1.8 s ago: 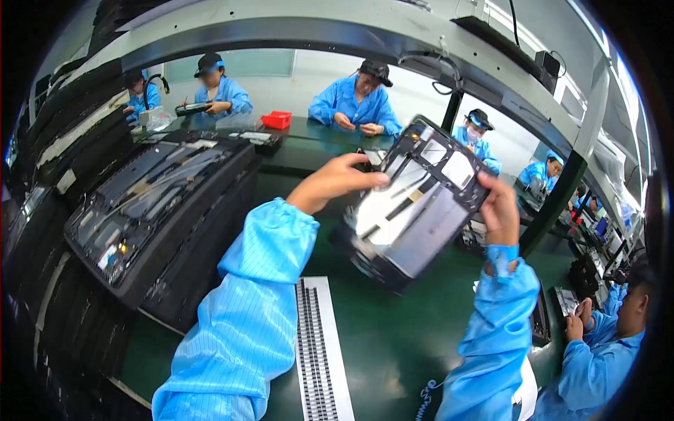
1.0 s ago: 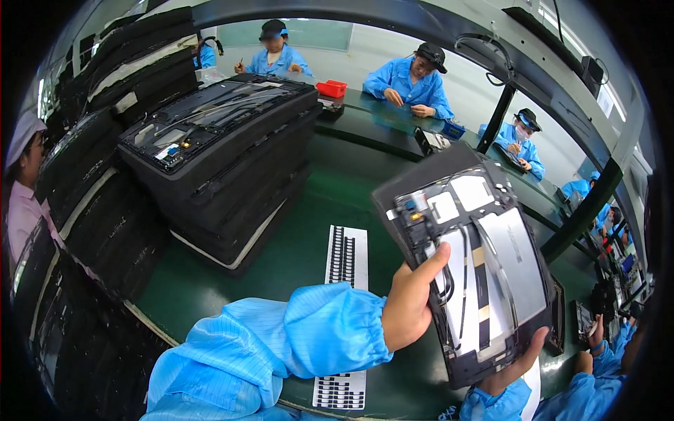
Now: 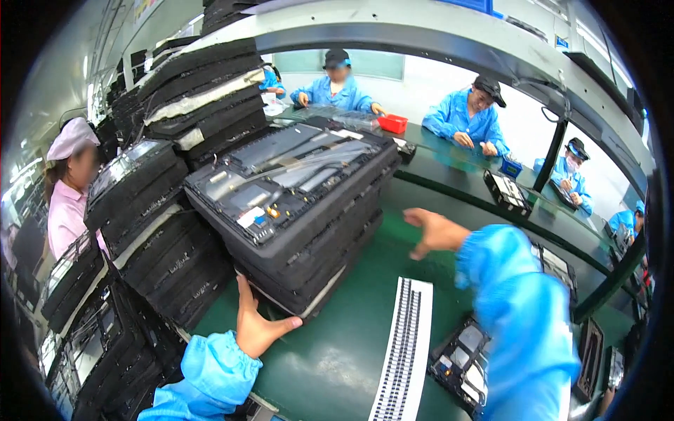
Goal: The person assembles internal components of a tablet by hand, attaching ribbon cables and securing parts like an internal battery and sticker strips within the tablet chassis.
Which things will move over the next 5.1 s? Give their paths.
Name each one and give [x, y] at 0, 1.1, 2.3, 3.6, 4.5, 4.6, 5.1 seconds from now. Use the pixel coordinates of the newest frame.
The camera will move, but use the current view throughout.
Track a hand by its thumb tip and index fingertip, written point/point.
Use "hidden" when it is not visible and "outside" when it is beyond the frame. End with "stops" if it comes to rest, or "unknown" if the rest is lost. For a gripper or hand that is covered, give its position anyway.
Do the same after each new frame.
open tablet chassis on foam pad: [465, 363] [465, 363] [465, 363] [488, 377] [483, 373] stops
stack of tablets and foam pads: [295, 210] [376, 166] [348, 168] stops
left hand: [300, 322]/[243, 273] [320, 168]/[308, 149] [402, 329]/[406, 298] [434, 406]/[465, 357] outside/[451, 413] stops
right hand: [414, 260]/[406, 216] [396, 212]/[418, 204] [425, 290]/[430, 293] [535, 403]/[536, 403] [478, 419]/[484, 414] [479, 418]/[484, 413] outside/[483, 416]

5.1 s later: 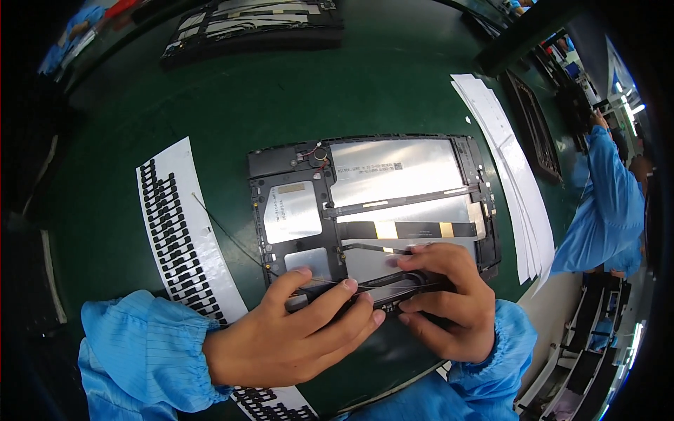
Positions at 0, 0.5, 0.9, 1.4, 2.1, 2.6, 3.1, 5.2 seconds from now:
open tablet chassis on foam pad: [371, 221] [373, 213] [376, 228] [376, 228] [375, 214] [375, 210] [378, 205] [310, 202]
white sheet of black stickers: [200, 279] [200, 279] [200, 279] [212, 315] [208, 248] [208, 248] [208, 248] [124, 292]
left hand: [337, 342]/[367, 320] [357, 346]/[382, 314] [274, 369]/[297, 349] [233, 365]/[241, 339] [395, 327]/[419, 305] [398, 326]/[419, 307] [416, 327]/[437, 302] [137, 302]/[110, 269]
right hand: [411, 317]/[414, 307] [407, 326]/[416, 316] [361, 369]/[351, 365] [256, 363]/[256, 364] [466, 289]/[471, 286] [469, 285]/[478, 280] [468, 288]/[472, 278] [396, 207]/[420, 157]

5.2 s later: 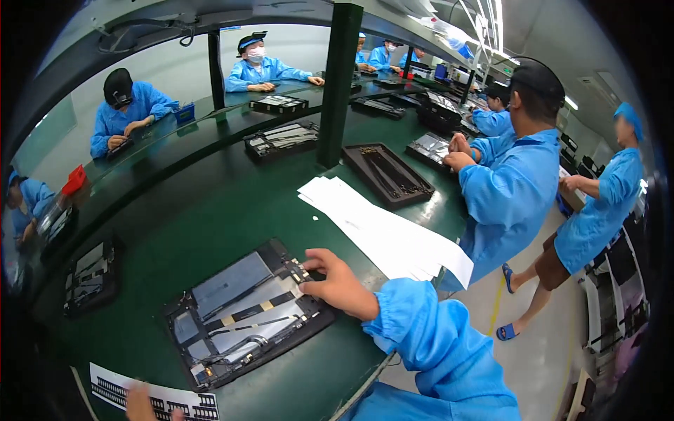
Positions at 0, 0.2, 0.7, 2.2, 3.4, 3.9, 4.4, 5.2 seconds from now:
open tablet chassis on foam pad: [251, 314] [230, 317] [278, 224] [101, 369] [100, 362] stops
white sheet of black stickers: [153, 398] [163, 387] [219, 363] [252, 361] [229, 345] [236, 370] [233, 365] [208, 346]
open tablet chassis on foam pad: [91, 276] [91, 276] [91, 276] [128, 235] [299, 195] [280, 264] [254, 261] [260, 278]
left hand: [163, 408]/[139, 386] [191, 420]/[162, 385] [242, 379]/[206, 333] [129, 402]/[112, 415] [238, 339]/[199, 294] [245, 386]/[225, 355] [207, 342]/[184, 312] [271, 353]/[275, 333]
right hand: [293, 292]/[297, 254] [283, 292]/[285, 250] [360, 186]/[345, 178] [159, 235]/[152, 219] [379, 182]/[367, 174] [337, 232]/[338, 226] [199, 297]/[202, 295] [309, 312]/[307, 310]

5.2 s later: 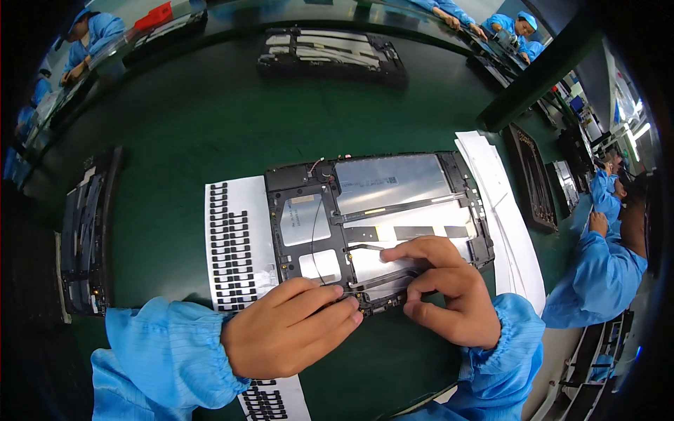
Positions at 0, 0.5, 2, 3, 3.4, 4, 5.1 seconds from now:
white sheet of black stickers: [249, 295] [249, 295] [251, 322] [223, 243] stops
open tablet chassis on foam pad: [377, 229] [371, 227] [367, 242] [389, 218] [394, 209] [394, 210] [299, 185]
left hand: [328, 332]/[354, 317] [327, 336]/[352, 322] [250, 368]/[265, 350] [397, 313]/[426, 290] [408, 307]/[430, 288] [424, 306]/[437, 289] [255, 382]/[130, 252]
right hand: [414, 311]/[414, 309] [412, 308]/[416, 304] [287, 380]/[289, 376] [463, 279]/[467, 276] [464, 272]/[469, 271] [465, 275]/[471, 265] [478, 150]/[466, 148]

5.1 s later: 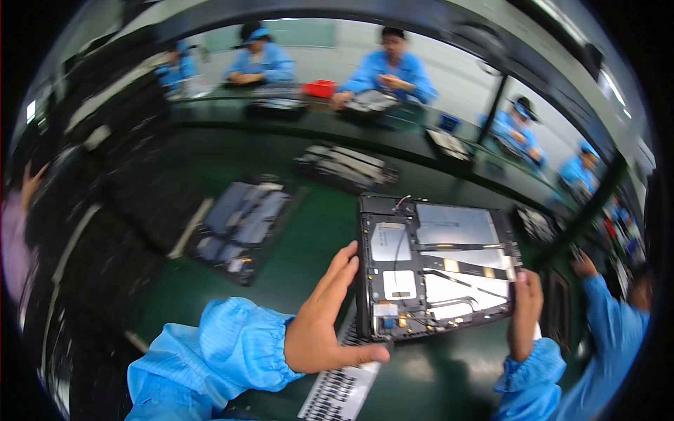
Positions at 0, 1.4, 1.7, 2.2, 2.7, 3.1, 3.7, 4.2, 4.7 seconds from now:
white sheet of black stickers: [339, 379] [339, 379] [339, 379] [385, 349] [348, 335] [344, 329] [351, 335] [342, 321] [342, 321]
open tablet chassis on foam pad: [437, 268] [236, 219] stops
open tablet chassis on foam pad: [345, 168] [402, 193] [409, 185] [516, 229] [446, 309] [433, 306] [433, 306] [440, 309] [440, 306]
left hand: [380, 352]/[355, 258] [367, 184]/[344, 169] [370, 183]/[350, 161] [381, 383]/[400, 347] [328, 380]/[347, 344] [353, 310]/[362, 277] [351, 312]/[361, 282] [399, 366]/[415, 360] [402, 366]/[417, 362]
right hand: [517, 276]/[512, 276] [440, 212]/[442, 207] [456, 194]/[451, 200] [580, 270]/[576, 254] [505, 305]/[504, 304] [396, 278]/[395, 276] [443, 284]/[442, 283] [455, 365]/[457, 359] [454, 362]/[458, 356]

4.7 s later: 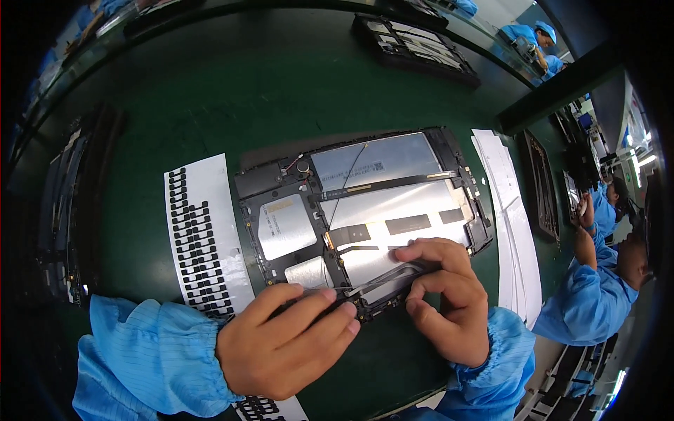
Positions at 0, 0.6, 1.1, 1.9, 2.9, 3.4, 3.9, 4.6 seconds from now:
white sheet of black stickers: [216, 282] [216, 282] [216, 282] [230, 320] [219, 210] stops
open tablet chassis on foam pad: [363, 219] [361, 217] [354, 224] [363, 241] [379, 202] [376, 202] [377, 199] [370, 205]
left hand: [327, 339]/[347, 330] [348, 342]/[362, 328] [354, 342]/[374, 323] [245, 371]/[255, 360] [387, 311]/[413, 291] [415, 315]/[434, 291] [411, 310]/[428, 289] [348, 350]/[400, 321]
right hand: [411, 309]/[416, 301] [414, 309]/[417, 298] [417, 307]/[415, 302] [265, 379]/[271, 381] [466, 270]/[468, 268] [463, 271]/[470, 269] [463, 273]/[468, 265] [463, 268]/[471, 242]

